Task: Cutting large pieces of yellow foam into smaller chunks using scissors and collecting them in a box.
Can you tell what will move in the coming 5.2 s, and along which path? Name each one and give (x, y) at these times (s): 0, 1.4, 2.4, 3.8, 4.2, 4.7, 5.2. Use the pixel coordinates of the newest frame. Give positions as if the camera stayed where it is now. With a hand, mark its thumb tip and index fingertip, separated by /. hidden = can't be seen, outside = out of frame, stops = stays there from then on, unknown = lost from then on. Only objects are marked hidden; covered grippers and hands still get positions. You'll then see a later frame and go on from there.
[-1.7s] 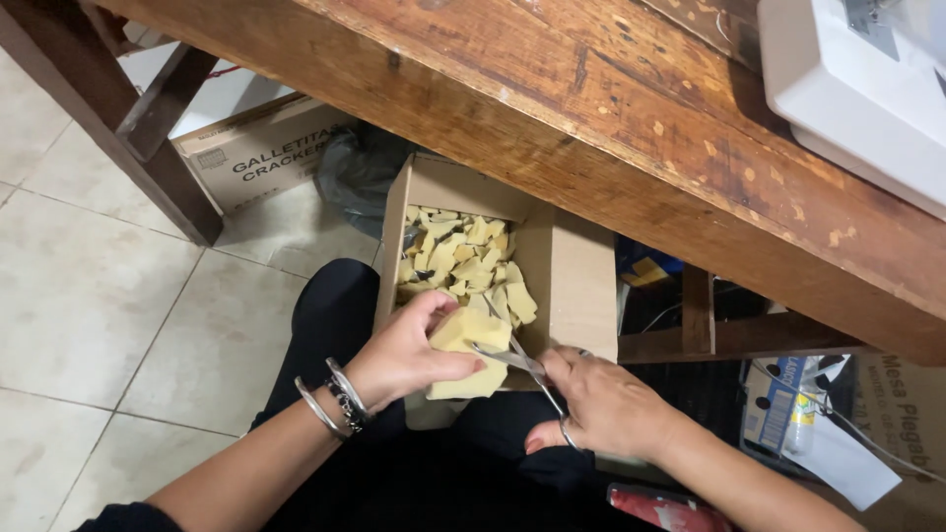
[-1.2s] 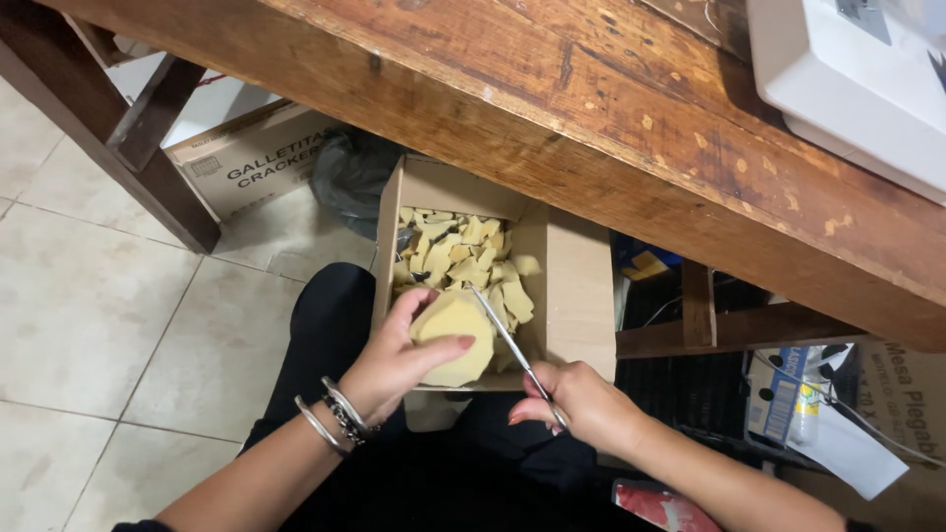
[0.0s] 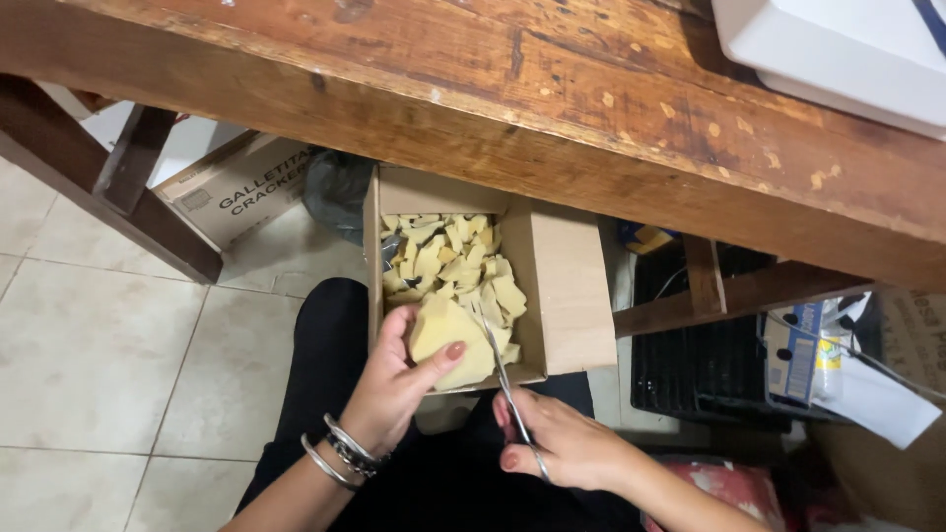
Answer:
large yellow foam piece: (451, 343) (456, 350) (449, 344) (451, 352) (453, 366) (437, 349) (447, 358)
left hand: (456, 346)/(436, 314) (466, 363)/(450, 322) (452, 353)/(441, 310) (460, 361)/(448, 325) (466, 361)/(457, 345) (454, 357)/(435, 309) (423, 377)/(457, 345)
right hand: (500, 457)/(507, 426) (467, 445)/(498, 432) (472, 435)/(509, 432) (494, 466)/(511, 426) (472, 444)/(499, 433) (500, 440)/(517, 436) (481, 444)/(505, 438)

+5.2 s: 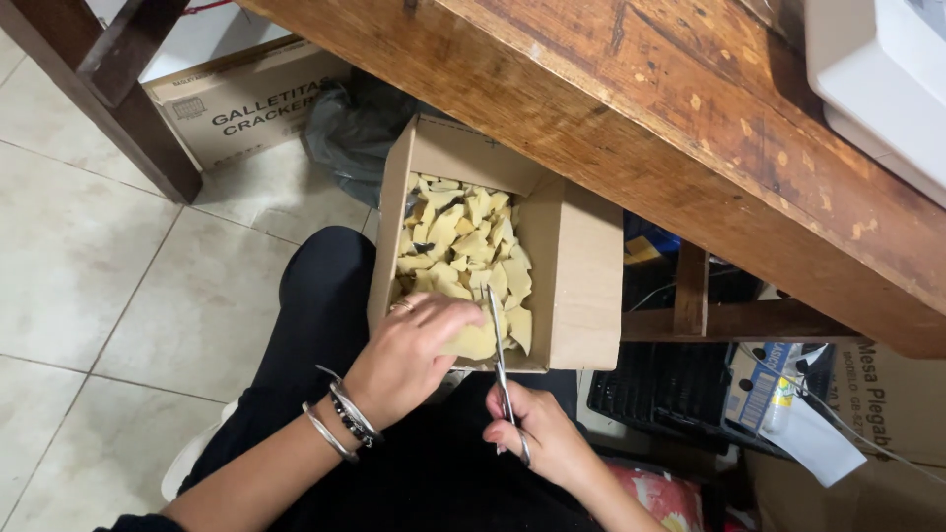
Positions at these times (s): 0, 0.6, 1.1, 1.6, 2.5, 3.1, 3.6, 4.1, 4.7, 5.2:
metal scissors: (503, 375) (584, 353) (562, 297) (546, 326) (572, 348) (546, 360) (543, 372) (515, 364) (535, 390) (513, 382)
large yellow foam piece: (469, 332) (470, 377) (459, 395) (462, 435) (471, 284) (464, 293) (469, 309) (468, 328) (476, 313) (471, 326)
open cardboard box of foam chunks: (482, 250) (482, 250) (470, 254) (449, 282) (462, 257) stops
left hand: (438, 346)/(482, 321) (478, 400)/(472, 353) (447, 387)/(467, 376) (469, 447)/(459, 421) (485, 281)/(457, 242) (472, 290)/(450, 256) (479, 313)/(464, 277) (489, 326)/(485, 301) (478, 315)/(479, 280) (481, 324)/(476, 294)
right hand: (483, 424)/(502, 421) (566, 405)/(544, 377) (535, 330)/(571, 306) (540, 368)/(557, 341) (543, 398)/(555, 370) (527, 413)/(552, 389) (519, 434)/(551, 385) (490, 418)/(527, 400) (545, 442)/(533, 444) (494, 423)/(508, 434)

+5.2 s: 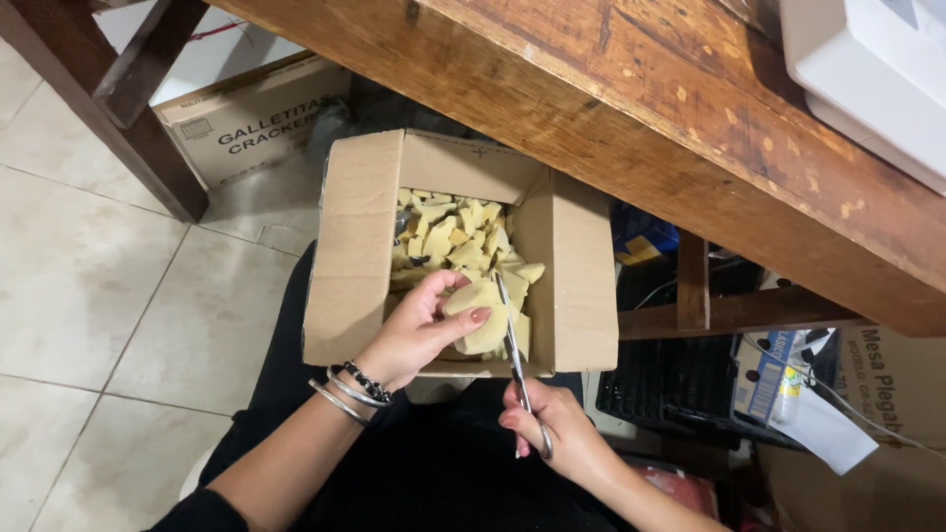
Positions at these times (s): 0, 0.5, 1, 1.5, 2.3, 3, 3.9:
metal scissors: (517, 369) (539, 388) (520, 361) (522, 378) (605, 255) (575, 238) (507, 366)
large yellow foam piece: (475, 316) (480, 313) (471, 314) (479, 341) (468, 319) (468, 308) (469, 319)
left hand: (484, 312)/(478, 287) (489, 324)/(491, 287) (488, 323)/(484, 288) (485, 346)/(492, 335) (477, 333)/(470, 290) (478, 328)/(468, 273) (485, 323)/(479, 292)
right hand: (502, 409)/(515, 420) (517, 442)/(535, 413) (498, 408)/(524, 406) (499, 434)/(520, 403) (595, 287)/(609, 269) (540, 298)/(558, 281) (489, 416)/(513, 408)

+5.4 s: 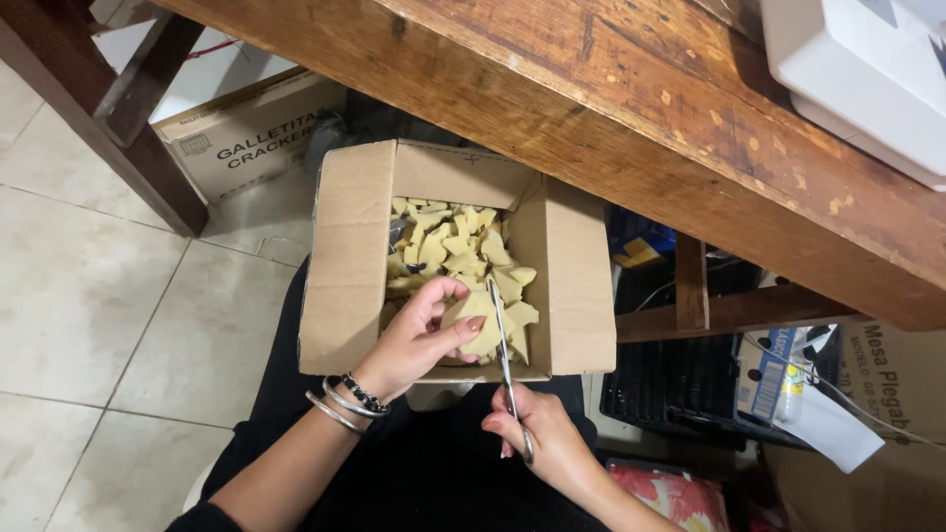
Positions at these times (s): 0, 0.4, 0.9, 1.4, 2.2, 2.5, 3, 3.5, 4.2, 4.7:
metal scissors: (507, 369) (530, 371) (511, 372) (506, 371) (505, 374) (511, 374) (502, 378) (505, 382) (505, 374) (516, 388)
left hand: (481, 323)/(472, 302) (478, 323)/(461, 284) (486, 340)/(476, 309) (476, 314)/(473, 297) (484, 337)/(473, 310) (479, 326)/(466, 297) (480, 326)/(472, 310) (472, 314)/(465, 284) (482, 336)/(478, 315) (482, 332)/(467, 300)
right hand: (484, 415)/(500, 423) (510, 423)/(533, 427) (505, 423)/(504, 414) (491, 412)/(503, 424) (493, 416)/(499, 421) (494, 416)/(509, 427) (500, 422)/(495, 421) (489, 428)/(504, 435) (489, 418)/(500, 428) (526, 431)/(504, 440)

